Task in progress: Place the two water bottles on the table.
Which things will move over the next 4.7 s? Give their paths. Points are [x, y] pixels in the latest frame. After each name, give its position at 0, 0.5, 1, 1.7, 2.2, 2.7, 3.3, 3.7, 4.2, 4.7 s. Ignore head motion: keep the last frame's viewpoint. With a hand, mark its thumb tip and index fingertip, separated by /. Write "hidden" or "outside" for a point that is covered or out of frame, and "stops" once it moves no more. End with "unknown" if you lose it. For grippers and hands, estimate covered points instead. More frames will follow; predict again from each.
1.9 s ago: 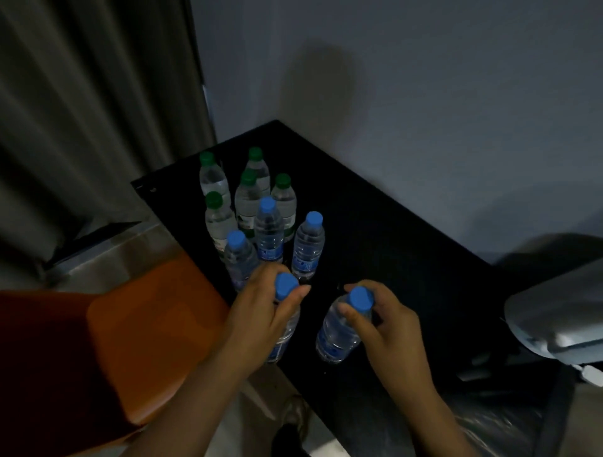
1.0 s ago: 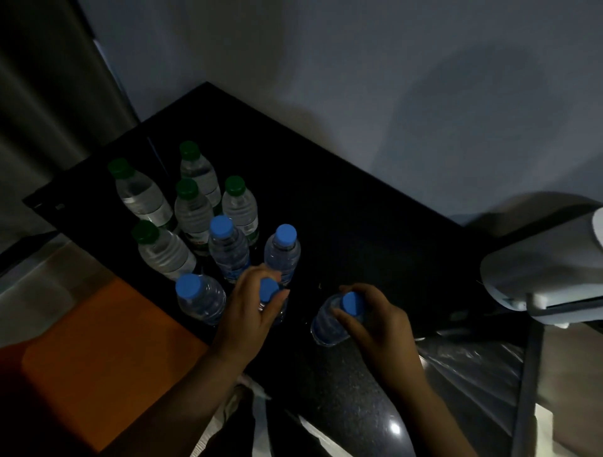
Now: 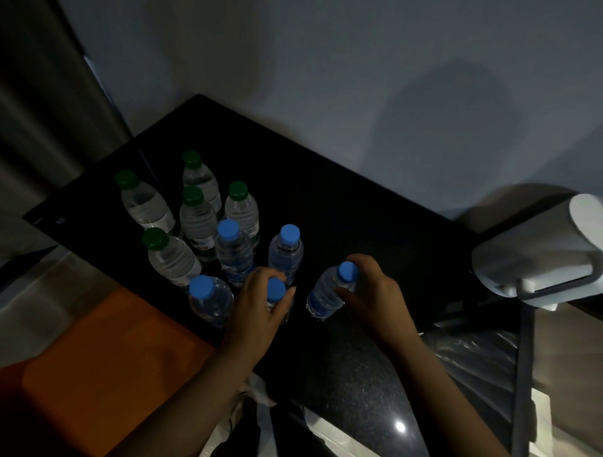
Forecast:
blue-capped water bottle: [276, 300] [279, 307] [278, 318] hidden hidden hidden hidden hidden hidden hidden
left hand: [292, 290]/[282, 280] [295, 290]/[296, 280] [404, 425]/[419, 393] outside outside unknown
right hand: [336, 290]/[345, 259] [370, 346]/[380, 335] outside/[463, 452] outside outside unknown

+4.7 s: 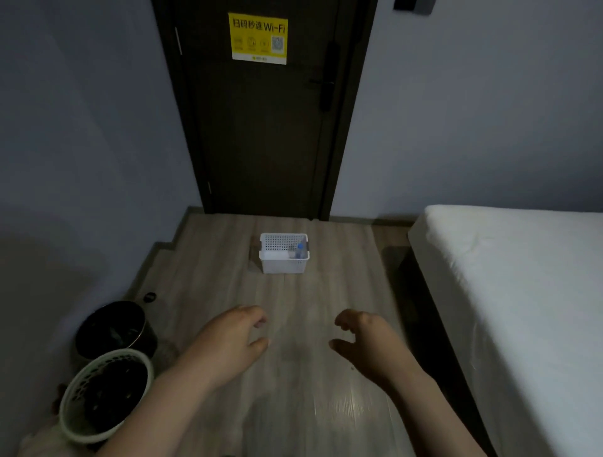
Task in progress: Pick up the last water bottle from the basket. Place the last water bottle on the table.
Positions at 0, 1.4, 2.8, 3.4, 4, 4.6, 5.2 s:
blue-capped water bottle: [301, 251] [301, 251] [297, 248] [297, 247] [293, 217] [285, 139] [266, 68]
left hand: [272, 334]/[271, 318] [278, 168]/[277, 166] [272, 249]/[270, 247] [270, 246]/[269, 244] [269, 212]/[267, 214] [264, 156]/[262, 156] [237, 106]/[236, 103]
right hand: [327, 340]/[330, 319] [308, 178]/[309, 175] [298, 247]/[300, 244] [297, 244]/[300, 241] [292, 213]/[296, 210] [287, 131]/[289, 127] [264, 46]/[258, 48]

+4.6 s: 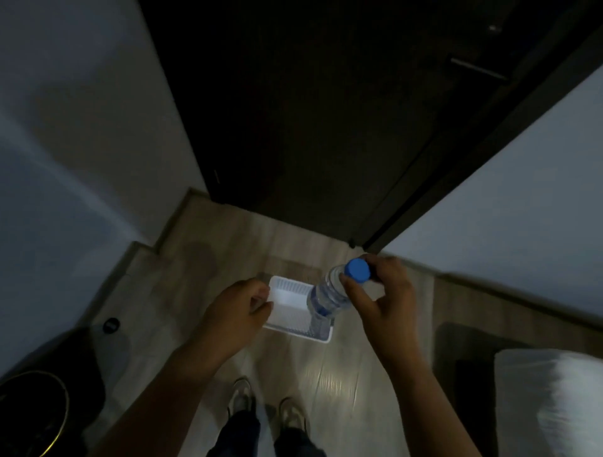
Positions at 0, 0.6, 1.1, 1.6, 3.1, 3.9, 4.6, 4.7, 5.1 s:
blue-capped water bottle: [334, 290] [289, 272] hidden hidden hidden hidden hidden hidden hidden
left hand: [271, 299]/[270, 290] [130, 340]/[133, 322] unknown
right hand: [344, 282]/[354, 264] [316, 146]/[265, 94] unknown

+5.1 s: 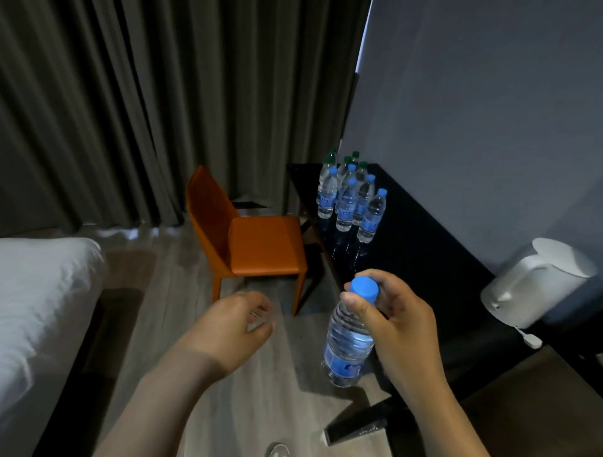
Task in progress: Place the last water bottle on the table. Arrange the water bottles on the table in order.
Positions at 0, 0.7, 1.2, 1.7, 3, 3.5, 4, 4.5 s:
blue-capped water bottle: [350, 335] [336, 224] [342, 207] [351, 217] [353, 223] [353, 223] [353, 223] hidden
left hand: [276, 315]/[278, 299] [290, 210]/[288, 212] [311, 182]/[315, 180] [325, 187]/[327, 186] [342, 166]/[345, 167] [328, 152]/[331, 153] [327, 142]/[330, 142] [336, 153]/[338, 147]
right hand: [347, 298]/[352, 284] [329, 194]/[336, 192] [341, 184]/[346, 179] [351, 199]/[356, 192] [353, 183]/[358, 180] [350, 169]/[355, 167] [354, 148]/[358, 148] [356, 153]/[362, 150]

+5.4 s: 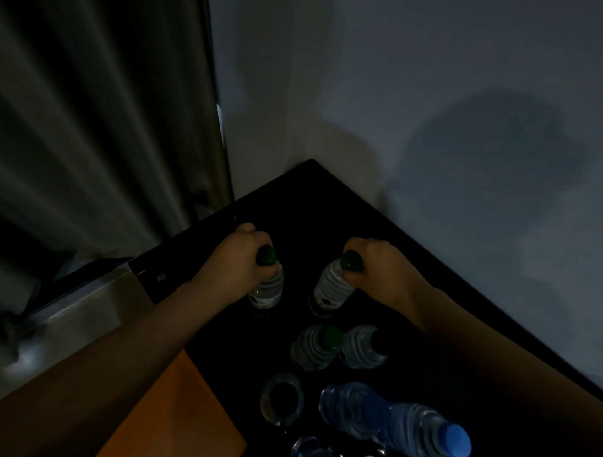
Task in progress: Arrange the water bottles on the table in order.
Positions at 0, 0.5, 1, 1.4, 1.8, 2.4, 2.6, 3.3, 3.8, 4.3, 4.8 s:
green-capped water bottle: [267, 282] [309, 197] [336, 163] [340, 159] stops
green-capped water bottle: [334, 285] [363, 221] [374, 198] [371, 201] [368, 196] [374, 174] [371, 168] [366, 168] stops
left hand: [279, 265]/[267, 255] [323, 177]/[314, 168] [349, 145]/[341, 137] [355, 137]/[345, 134] [358, 135]/[351, 127] [360, 138]/[354, 130] [359, 138]/[353, 131] [359, 138]/[353, 127] stops
right hand: [344, 268]/[354, 265] [373, 202]/[379, 196] [380, 179]/[387, 173] [378, 183]/[384, 178] [376, 177]/[381, 174] [383, 151]/[388, 151] [382, 145]/[386, 144] [375, 144]/[380, 142] [376, 145]/[382, 146] [376, 147]/[382, 148] [371, 149]/[381, 143]

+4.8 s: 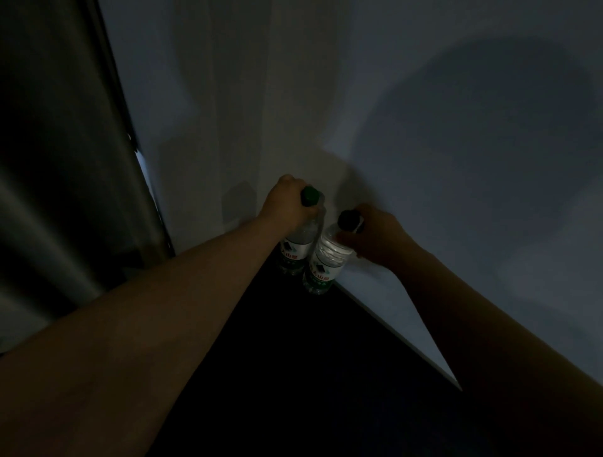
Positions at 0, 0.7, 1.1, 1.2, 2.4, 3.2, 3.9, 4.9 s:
green-capped water bottle: hidden hidden outside outside outside outside outside [246, 400]
green-capped water bottle: hidden hidden outside outside outside outside [384, 356] [363, 284]
left hand: [317, 210]/[307, 193] [285, 280]/[275, 252] outside/[217, 413] outside unknown
right hand: [336, 231]/[349, 220] [371, 346]/[380, 318] outside outside outside outside [405, 315]/[407, 313] [380, 252]/[380, 251]

